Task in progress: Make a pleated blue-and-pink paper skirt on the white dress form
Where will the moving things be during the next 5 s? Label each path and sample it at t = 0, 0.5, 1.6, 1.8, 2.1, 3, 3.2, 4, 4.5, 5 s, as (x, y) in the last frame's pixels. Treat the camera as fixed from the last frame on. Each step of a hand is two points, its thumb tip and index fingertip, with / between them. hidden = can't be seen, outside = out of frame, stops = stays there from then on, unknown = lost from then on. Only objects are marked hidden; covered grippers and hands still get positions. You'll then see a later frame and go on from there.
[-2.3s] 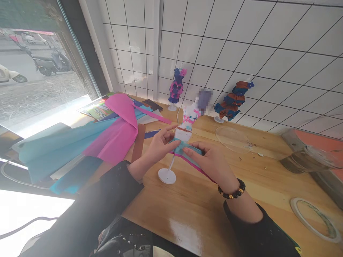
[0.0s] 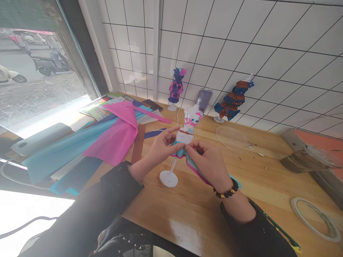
white dress form on stand: (184, 136) (177, 133) (178, 132) (178, 131) (181, 133) stops
blue paper skirt strip with pink trim: (190, 160) (184, 145) (183, 145) (184, 144) (184, 150) (185, 152) (185, 152) (187, 155) stops
left hand: (184, 145)/(181, 128) (177, 137)/(174, 127) (177, 137)/(176, 128) (176, 136)/(175, 127) (179, 140)/(177, 126) (182, 145)/(180, 125) stops
right hand: (185, 146)/(187, 152) (179, 154)/(179, 147) (181, 155)/(179, 156) (178, 157)/(176, 156) (192, 143)/(192, 139) (186, 147)/(187, 148) (186, 146)/(188, 149) (188, 149)/(182, 149) (189, 146)/(187, 148) (188, 145)/(187, 148)

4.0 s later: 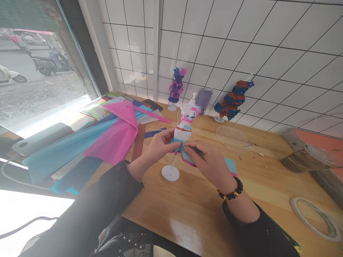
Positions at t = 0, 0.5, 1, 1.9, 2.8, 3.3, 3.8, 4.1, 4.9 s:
blue paper skirt strip with pink trim: (187, 155) (187, 154) (187, 154) (187, 146) (180, 144) (185, 154) stops
left hand: (183, 144)/(184, 132) (183, 145)/(184, 131) (183, 145)/(183, 130) (180, 139)/(180, 132) (179, 137)/(180, 130) (181, 143)/(182, 129) (183, 145)/(186, 134) stops
right hand: (188, 148)/(182, 149) (189, 145)/(187, 147) (188, 145)/(187, 148) (183, 149)/(187, 140) (181, 157)/(174, 154) (189, 144)/(188, 147) (188, 146)/(189, 148) (188, 146)/(189, 149) (189, 149)/(191, 152)

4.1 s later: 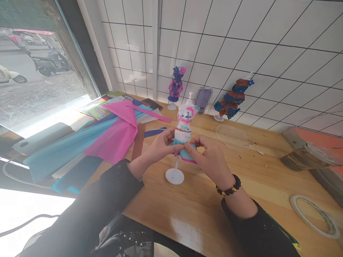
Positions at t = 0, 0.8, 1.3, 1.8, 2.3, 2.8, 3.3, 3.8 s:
blue paper skirt strip with pink trim: (185, 153) (187, 153) (187, 155) (186, 155) (185, 153) (184, 153) (183, 152) (177, 148)
left hand: (184, 147)/(184, 133) (182, 146)/(184, 133) (182, 145)/(183, 135) (182, 146)/(183, 135) (183, 145)/(184, 135) (181, 144)/(184, 136) (181, 142)/(181, 134) (181, 139)/(181, 135)
right hand: (187, 145)/(189, 148) (188, 148)/(191, 150) (189, 149)/(186, 151) (188, 148)/(184, 150) (189, 145)/(188, 147) (189, 145)/(188, 147) (187, 145)/(188, 144) (183, 153)/(178, 156)

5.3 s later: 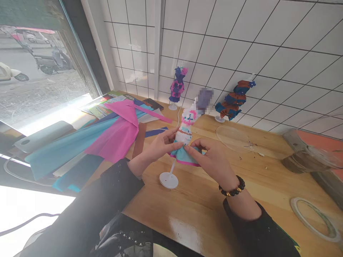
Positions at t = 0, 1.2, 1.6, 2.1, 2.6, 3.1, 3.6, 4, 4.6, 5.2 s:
blue paper skirt strip with pink trim: (184, 156) (183, 155) (182, 154) (182, 154) (181, 153) (179, 147) (180, 147) (186, 155) stops
right hand: (187, 147)/(190, 153) (187, 148)/(185, 149) (186, 147)/(186, 149) (185, 147)/(187, 149) (186, 146)/(187, 144) (181, 155)/(177, 156) (179, 158)/(174, 158) (192, 143)/(189, 143) (183, 149)/(185, 155) (183, 150)/(183, 154)

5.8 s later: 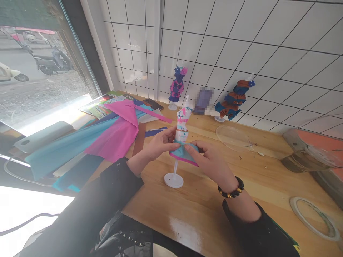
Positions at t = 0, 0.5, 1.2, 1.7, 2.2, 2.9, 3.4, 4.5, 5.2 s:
right hand: (186, 146)/(186, 154) (186, 149)/(182, 151) (187, 147)/(185, 148) (185, 146)/(186, 149) (185, 145)/(186, 147) (184, 147)/(184, 145) (186, 148)/(184, 149) stops

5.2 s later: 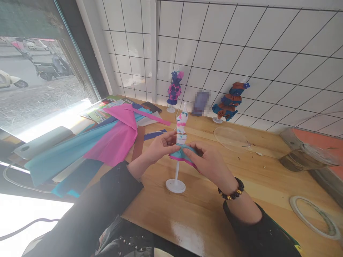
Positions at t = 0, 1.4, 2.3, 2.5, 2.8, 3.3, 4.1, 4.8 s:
blue paper skirt strip with pink trim: (183, 155) (186, 157) (186, 156) (185, 155) (184, 155) (184, 154) (182, 153) (176, 151)
left hand: (181, 148)/(183, 132) (180, 149)/(182, 131) (180, 147)/(183, 132) (180, 147)/(183, 132) (180, 145)/(183, 133) (182, 145)/(184, 134) (179, 144)/(177, 130) (179, 141)/(178, 133)
right hand: (185, 150)/(183, 152) (185, 151)/(184, 156) (184, 148)/(184, 152) (184, 147)/(184, 153) (184, 147)/(183, 153) (184, 147)/(188, 151) (186, 148)/(186, 146) (183, 152)/(180, 153)

